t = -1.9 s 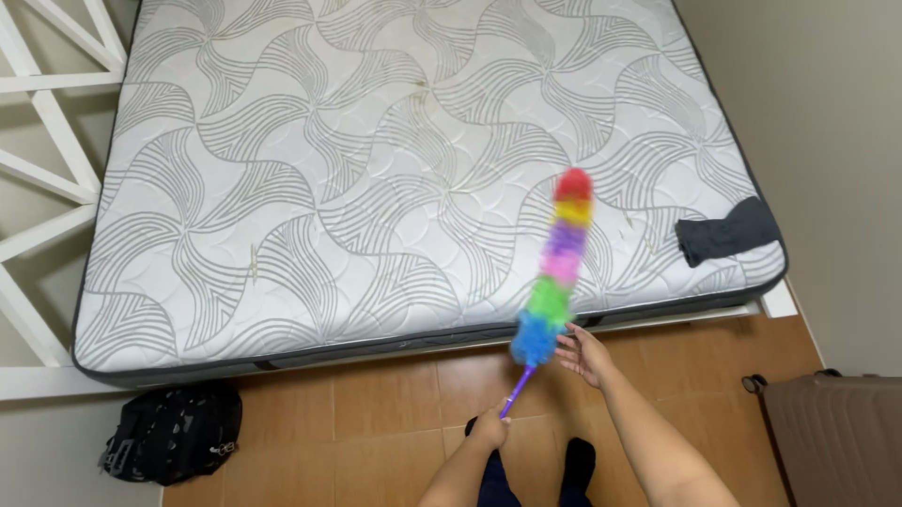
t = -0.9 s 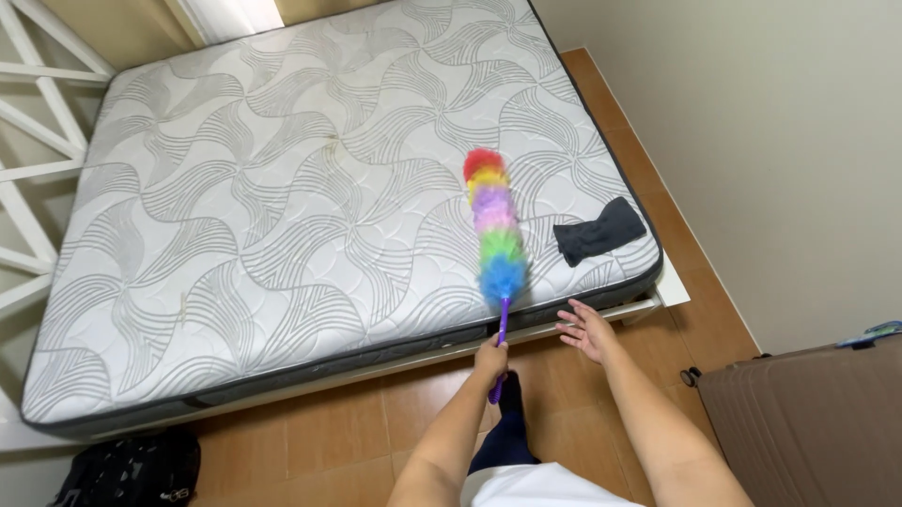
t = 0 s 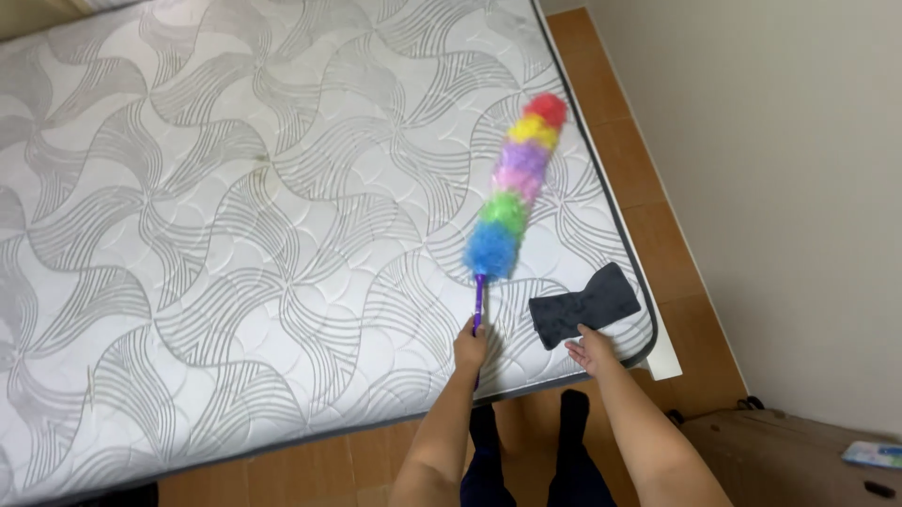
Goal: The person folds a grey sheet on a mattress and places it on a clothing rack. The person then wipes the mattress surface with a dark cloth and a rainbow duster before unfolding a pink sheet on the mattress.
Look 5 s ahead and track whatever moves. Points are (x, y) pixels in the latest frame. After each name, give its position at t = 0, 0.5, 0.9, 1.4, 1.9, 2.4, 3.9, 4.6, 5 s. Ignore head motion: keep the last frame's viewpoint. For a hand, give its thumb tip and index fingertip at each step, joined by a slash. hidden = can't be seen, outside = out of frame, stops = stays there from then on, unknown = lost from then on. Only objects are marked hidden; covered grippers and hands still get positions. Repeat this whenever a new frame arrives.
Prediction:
rainbow feather duster: (506, 208) (467, 244) (526, 279) (574, 348) (464, 333) (544, 234) (440, 82) outside outside
dark grey cloth: (584, 306) (580, 306) (631, 340) (645, 408) (624, 363) (647, 273) (547, 103) (492, 96) (492, 96)
left hand: (480, 328)/(474, 318) (496, 363)/(498, 363) (515, 410)/(512, 408) (527, 478)/(524, 472) (525, 431)/(520, 421) (562, 354)/(551, 341) (537, 138)/(525, 143) (544, 54)/(529, 52) (510, 33)/(495, 31)
right hand: (578, 326)/(578, 332) (578, 308)/(579, 317) (631, 334)/(627, 331) (645, 391)/(638, 381) (631, 355)/(619, 343) (645, 270)/(636, 267) (567, 92)/(559, 100) (595, 58)/(580, 58) (537, 0)/(524, 2)

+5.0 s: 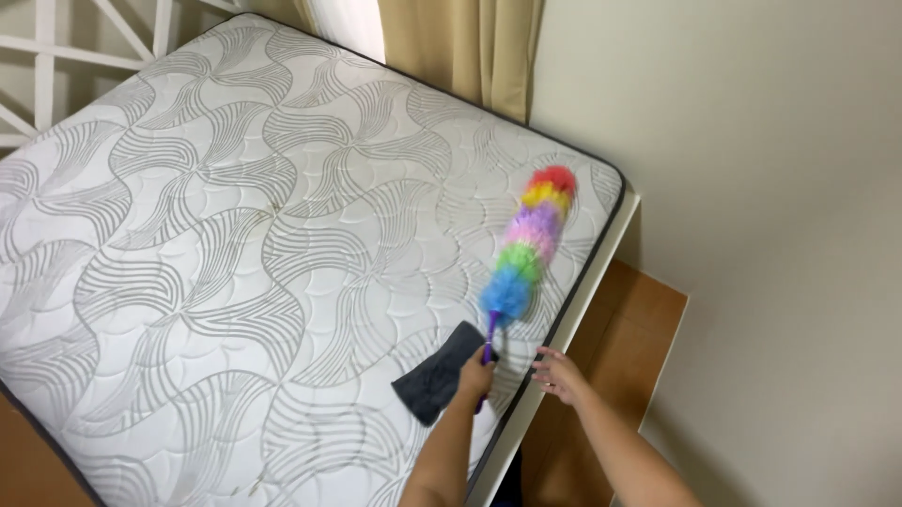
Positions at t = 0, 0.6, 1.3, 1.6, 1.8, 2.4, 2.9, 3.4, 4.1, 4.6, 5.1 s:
rainbow feather duster: (521, 259) (486, 166) (568, 189) (560, 225) (548, 269) (467, 346) (326, 480) outside (250, 473) (274, 456) (212, 484)
dark grey cloth: (441, 373) (441, 373) (441, 373) (441, 373) (441, 373) (441, 373) (441, 373) (441, 373) (441, 373) (493, 368) (374, 448)
left hand: (495, 360)/(490, 342) (519, 242)/(515, 241) (547, 285)/(541, 274) (518, 328)/(514, 313) (493, 374)/(491, 356) (436, 476)/(432, 457) outside outside outside outside outside
right hand: (544, 359)/(539, 346) (573, 270)/(564, 266) (558, 266)/(555, 263) (539, 302)/(532, 297) (531, 341)/(525, 333) (524, 440)/(509, 423) outside outside (425, 469)/(425, 457) (467, 388)/(468, 378) (372, 461)/(381, 461)

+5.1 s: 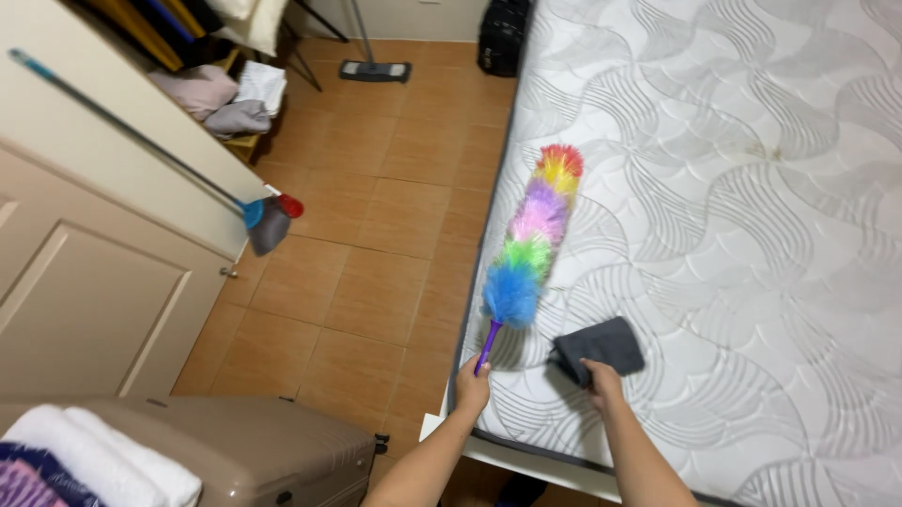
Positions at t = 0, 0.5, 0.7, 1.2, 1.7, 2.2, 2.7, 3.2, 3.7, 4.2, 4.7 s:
rainbow feather duster: (527, 253) (394, 168) (349, 135) (283, 84) (272, 52) outside outside outside outside outside (115, 39)
dark grey cloth: (598, 351) (454, 278) (396, 232) (304, 193) (302, 156) (306, 81) (301, 34) (277, 1) outside outside outside
left hand: (487, 362)/(483, 353) (421, 287)/(416, 281) (395, 261)/(389, 253) (339, 212)/(336, 208) (329, 170)/(325, 167) (339, 101)/(339, 101) (333, 53)/(334, 52) (311, 18)/(311, 21) (248, 1)/(249, 4) (174, 16)/(174, 18) (174, 66)/(177, 69)
right hand: (584, 356)/(587, 363) (472, 270)/(464, 255) (408, 227)/(405, 219) (320, 173)/(327, 179) (321, 144)/(324, 147) (321, 76)/(323, 77) (316, 29)/(319, 34) outside outside (195, 14)/(187, 14) (160, 22)/(150, 21)

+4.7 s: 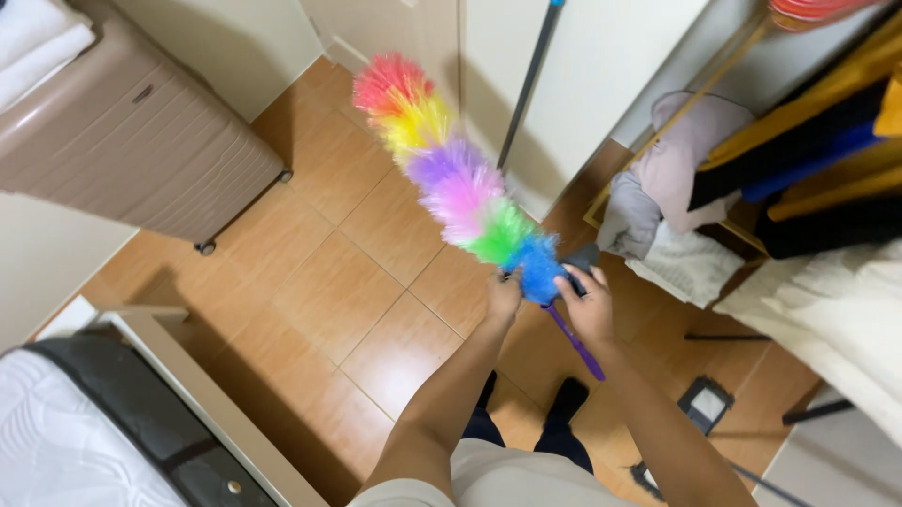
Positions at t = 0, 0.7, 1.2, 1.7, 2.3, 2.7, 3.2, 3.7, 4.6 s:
rainbow feather duster: (472, 204) (353, 202) (366, 212) (384, 224) (438, 249) stops
dark grey cloth: (579, 265) (423, 213) (420, 229) (425, 237) (434, 277) stops
pink fitted sheet: (684, 158) (684, 158) (684, 158) (684, 158) (684, 158) (684, 158) (684, 158) (690, 218) (455, 403)
left hand: (521, 266)/(524, 266) (430, 248)/(431, 237) (420, 235)/(408, 240) (425, 244)/(415, 245) (527, 244)/(529, 240) (613, 252)/(614, 247) (636, 235)/(634, 220) (625, 235)/(618, 234) (395, 397)/(393, 386)
right hand: (557, 284)/(564, 269) (441, 248)/(434, 217) (432, 248)/(425, 229) (436, 255)/(431, 239) (525, 248)/(516, 247) (636, 252)/(634, 253) (655, 214)/(659, 212) (654, 251)/(653, 245) (462, 321)/(448, 311)

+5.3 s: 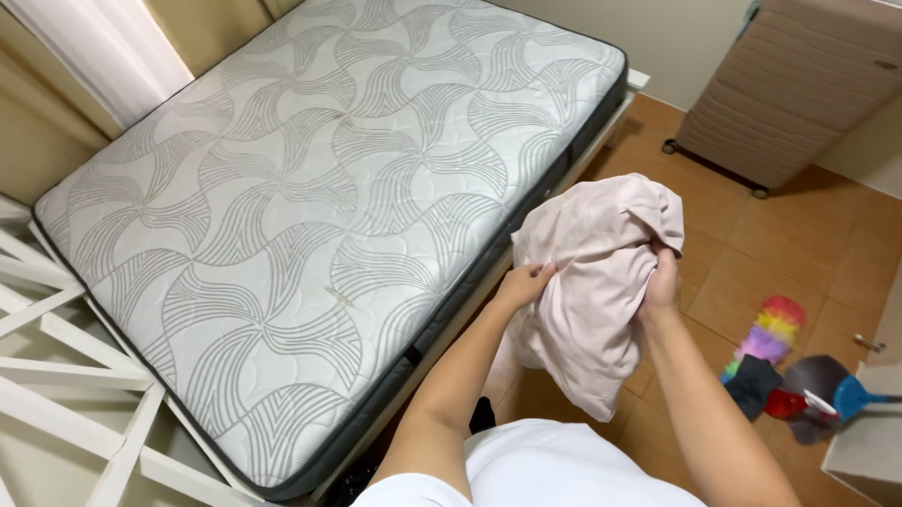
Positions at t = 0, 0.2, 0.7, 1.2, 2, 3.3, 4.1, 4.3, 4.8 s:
pink fitted sheet: (595, 282) (547, 268) (434, 195) (359, 97) (345, 160) outside (374, 74) (352, 80) (367, 79)
left hand: (560, 262)/(548, 253) (525, 235)/(528, 249) (381, 161)/(386, 182) (313, 72)/(310, 72) (382, 131)/(381, 132) outside (270, 85)/(261, 73) (225, 83)/(213, 71) (269, 56)/(264, 45)
right hand: (655, 242)/(636, 233) (586, 220)/(570, 215) (500, 122)/(493, 120) (417, 72)/(409, 80) (377, 73)/(369, 66) outside (424, 84)/(427, 83) (425, 55)/(421, 57) (424, 46)/(422, 41)

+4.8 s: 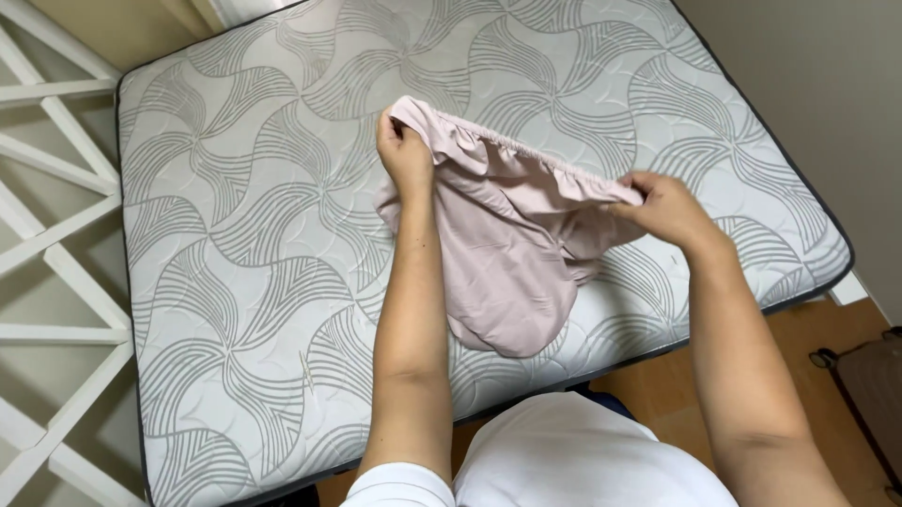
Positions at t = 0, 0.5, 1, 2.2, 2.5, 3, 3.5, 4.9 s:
pink fitted sheet: (507, 232) (599, 216) (639, 239) (806, 170) (834, 165) (827, 186) (851, 117) outside
left hand: (409, 117)/(408, 103) (555, 102)/(561, 82) (726, 195)/(736, 172) (901, 106)/(878, 105) outside (873, 151)/(864, 143) outside outside
right hand: (616, 205)/(620, 190) (770, 208)/(769, 212) (808, 210)/(805, 194) outside outside outside outside/(896, 56) outside

